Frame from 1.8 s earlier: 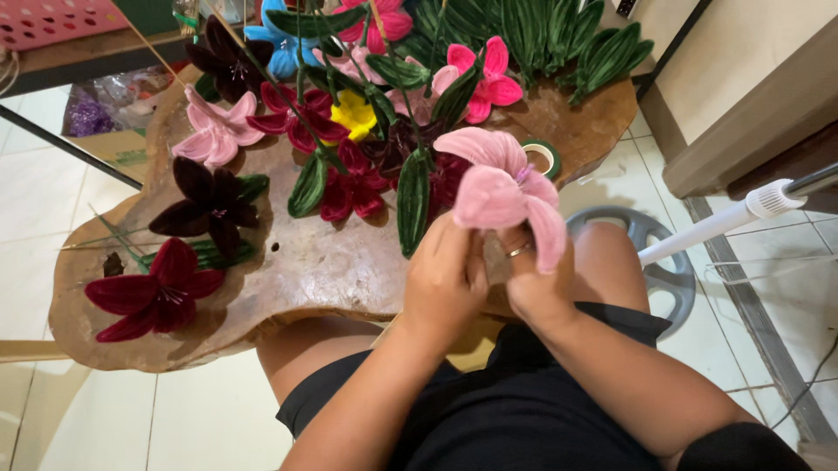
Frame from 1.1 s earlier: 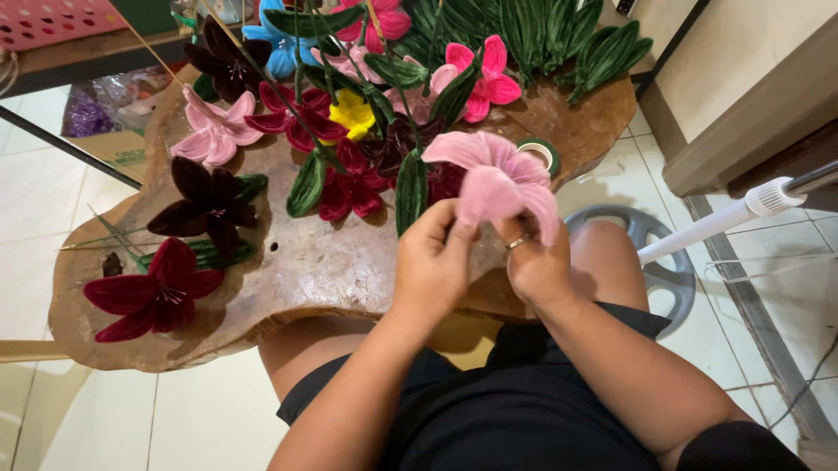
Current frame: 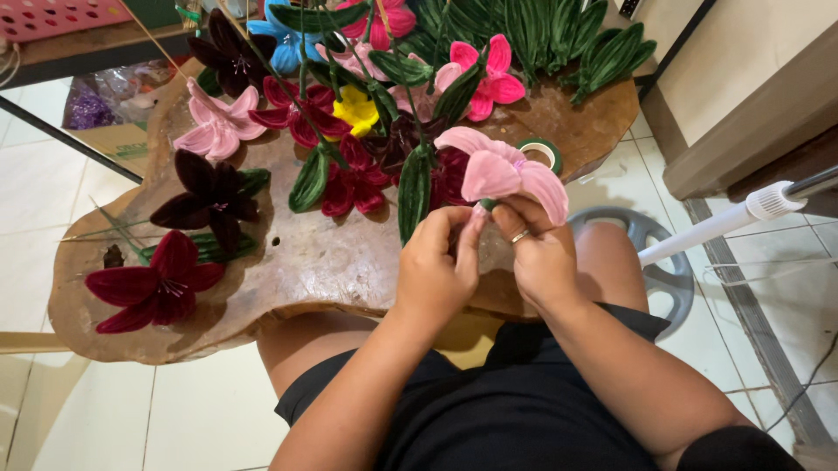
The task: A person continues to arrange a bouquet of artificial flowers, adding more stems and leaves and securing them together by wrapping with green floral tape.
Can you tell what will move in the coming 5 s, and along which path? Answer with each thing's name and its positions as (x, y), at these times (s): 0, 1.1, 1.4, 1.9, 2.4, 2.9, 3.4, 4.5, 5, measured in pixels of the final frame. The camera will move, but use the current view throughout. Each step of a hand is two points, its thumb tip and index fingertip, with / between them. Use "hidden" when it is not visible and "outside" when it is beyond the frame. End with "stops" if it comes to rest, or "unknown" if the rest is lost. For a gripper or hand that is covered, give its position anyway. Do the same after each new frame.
light pink pipe-cleaner lily with stem: (501, 179) (448, 148) (457, 165) (459, 178) (461, 181) (444, 169) (471, 175) (515, 201) (514, 205)
left hand: (480, 226)/(475, 221) (490, 219)/(467, 201) (483, 222)/(476, 228) (477, 221)/(468, 231) (481, 246)/(472, 224) (452, 234)/(450, 210) (457, 230)/(464, 210) (484, 213)/(493, 238) (488, 227)/(490, 251)
right hand: (495, 211)/(491, 203) (517, 211)/(511, 200) (502, 233)/(502, 207) (486, 260)/(493, 238) (495, 251)/(491, 230) (483, 260)/(485, 224) (498, 248)/(499, 235) (503, 229)/(525, 230) (492, 219)/(497, 239)

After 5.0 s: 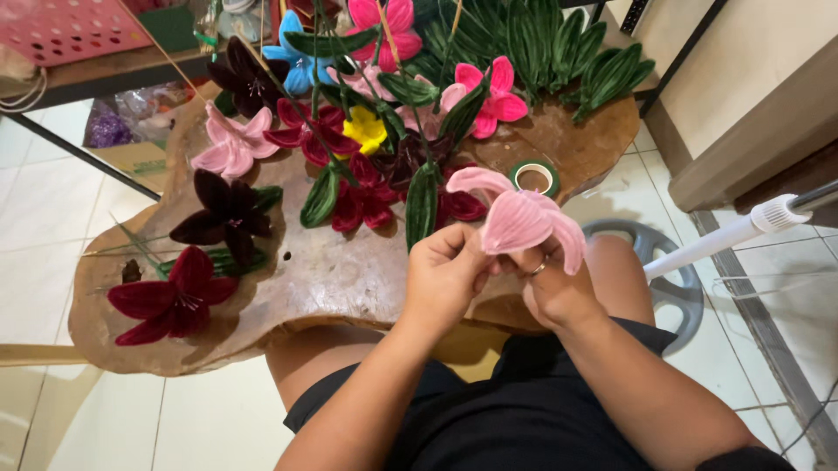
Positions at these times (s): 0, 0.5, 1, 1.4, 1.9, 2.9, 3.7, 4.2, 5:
light pink pipe-cleaner lily with stem: (519, 220) (537, 200) (525, 195) (515, 188) (511, 202) (507, 205) (511, 204) (510, 210) (518, 200)
left hand: (493, 241)/(495, 264) (508, 271)/(497, 225) (494, 247)/(510, 219) (490, 243)/(492, 211) (486, 253)/(495, 225) (487, 251)/(491, 246) (500, 246)/(496, 232) (489, 252)/(494, 248) (496, 245)/(502, 237)
right hand: (497, 233)/(502, 253) (523, 228)/(526, 240) (514, 225)/(513, 233) (505, 229)/(504, 237) (505, 232)/(505, 251) (496, 241)/(508, 268) (504, 238)/(508, 245) (502, 239)/(513, 242) (509, 223)/(508, 232)

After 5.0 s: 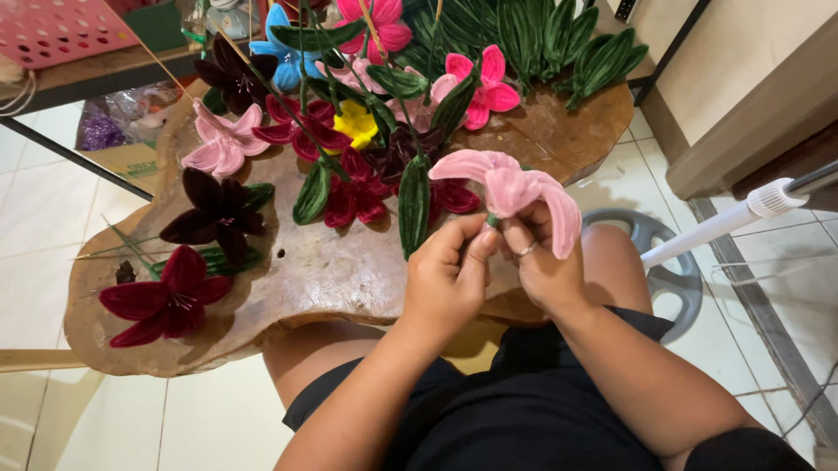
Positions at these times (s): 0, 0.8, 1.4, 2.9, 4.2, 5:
light pink pipe-cleaner lily with stem: (508, 191) (508, 196) (511, 177) (509, 185) (500, 183) (484, 195)
left hand: (487, 238)/(493, 229) (482, 235)/(489, 246) (483, 227)/(484, 220) (481, 233)/(492, 245) (475, 243)/(475, 245) (458, 254)/(453, 255)
right hand: (500, 215)/(499, 224) (503, 224)/(506, 221) (507, 212)/(502, 226) (502, 213)/(502, 223) (479, 221)/(489, 225) (457, 243)/(469, 265)

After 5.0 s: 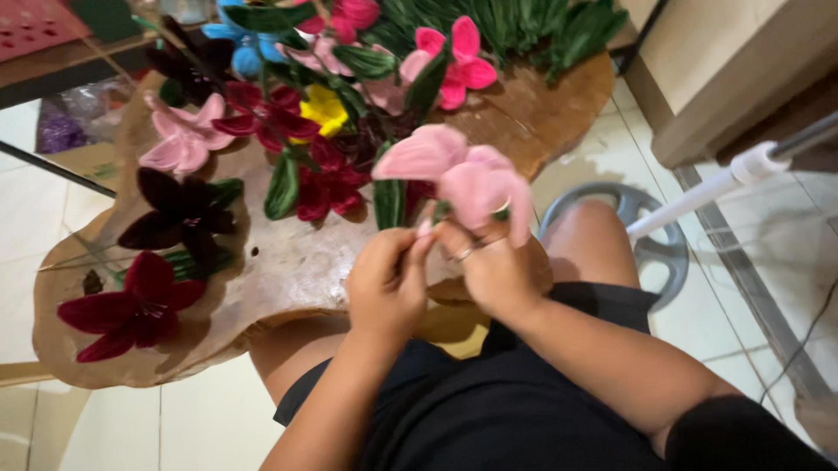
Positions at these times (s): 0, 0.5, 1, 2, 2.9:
light pink pipe-cleaner lily with stem: (458, 179) (469, 190) (454, 184) (436, 248) (466, 159)
green floral tape roll: hidden hidden hidden (512, 108) (479, 116)
left hand: (434, 243)/(429, 245) (429, 253)/(439, 263) (412, 249)/(419, 258) (388, 296)/(392, 300) (418, 238)/(411, 243)
right hand: (434, 232)/(449, 253) (433, 240)/(446, 242) (511, 229)/(494, 210) (525, 131)/(516, 125) (453, 231)/(460, 222)

